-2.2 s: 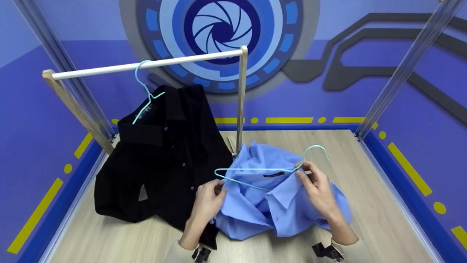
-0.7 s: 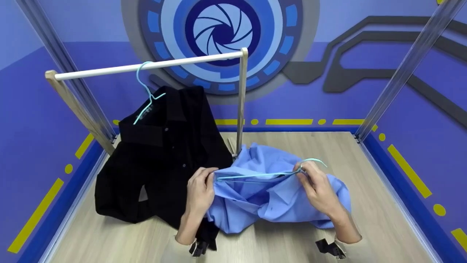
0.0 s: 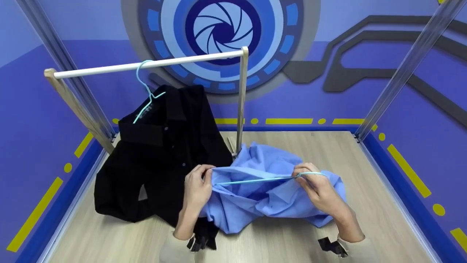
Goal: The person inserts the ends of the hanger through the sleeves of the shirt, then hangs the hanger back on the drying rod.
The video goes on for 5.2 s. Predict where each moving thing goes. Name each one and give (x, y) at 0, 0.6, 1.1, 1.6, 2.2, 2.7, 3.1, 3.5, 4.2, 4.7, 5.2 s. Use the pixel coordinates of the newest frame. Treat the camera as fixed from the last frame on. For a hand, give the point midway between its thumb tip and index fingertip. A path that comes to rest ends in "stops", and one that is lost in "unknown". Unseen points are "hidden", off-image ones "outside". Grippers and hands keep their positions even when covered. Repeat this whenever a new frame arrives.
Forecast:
turquoise wire hanger: (285, 178) (283, 176) (282, 174) (282, 172) (282, 175) (282, 177) (283, 179) (281, 176) (279, 173) (271, 172) (262, 167)
left hand: (216, 171) (215, 169) (222, 172) (233, 184) (235, 181) (232, 186) (233, 188) (230, 185) (229, 183) (239, 188) (232, 184)
right hand: (297, 181) (293, 179) (294, 177) (292, 175) (292, 175) (296, 175) (298, 172) (296, 171) (290, 178) (283, 178) (289, 173)

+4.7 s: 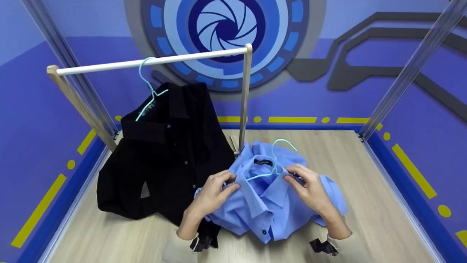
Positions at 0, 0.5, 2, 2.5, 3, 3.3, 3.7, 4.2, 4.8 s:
light blue shirt: (270, 197) (270, 196) (265, 194) (262, 190) (256, 185) (252, 181) (247, 179) (236, 177) (227, 175)
turquoise wire hanger: (274, 172) (265, 166) (261, 165) (254, 160) (238, 151) (229, 146) (221, 144) (203, 141) (186, 139)
left hand: (241, 187) (234, 183) (226, 189) (220, 187) (209, 184) (202, 182) (195, 182) (180, 181) (166, 182)
right hand: (286, 177) (292, 172) (297, 173) (306, 168) (314, 165) (311, 168) (301, 173) (291, 177) (290, 181)

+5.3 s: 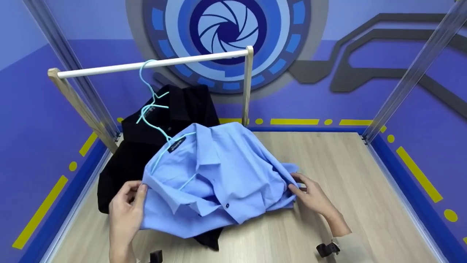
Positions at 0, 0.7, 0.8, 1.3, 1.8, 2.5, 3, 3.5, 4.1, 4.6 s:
light blue shirt: (216, 177) (206, 166) (206, 165) (208, 161) (210, 157) (212, 152) (211, 150) (210, 153) stops
turquoise wire hanger: (169, 140) (155, 126) (156, 125) (161, 120) (171, 110) (177, 95) (182, 92) (186, 93) stops
left hand: (149, 187) (139, 179) (140, 177) (147, 172) (158, 162) (164, 145) (168, 139) (171, 139) (166, 137) (169, 141)
right hand: (290, 183) (283, 188) (282, 189) (269, 191) (261, 194) (249, 199) (247, 200) (243, 205) (239, 208) (241, 210)

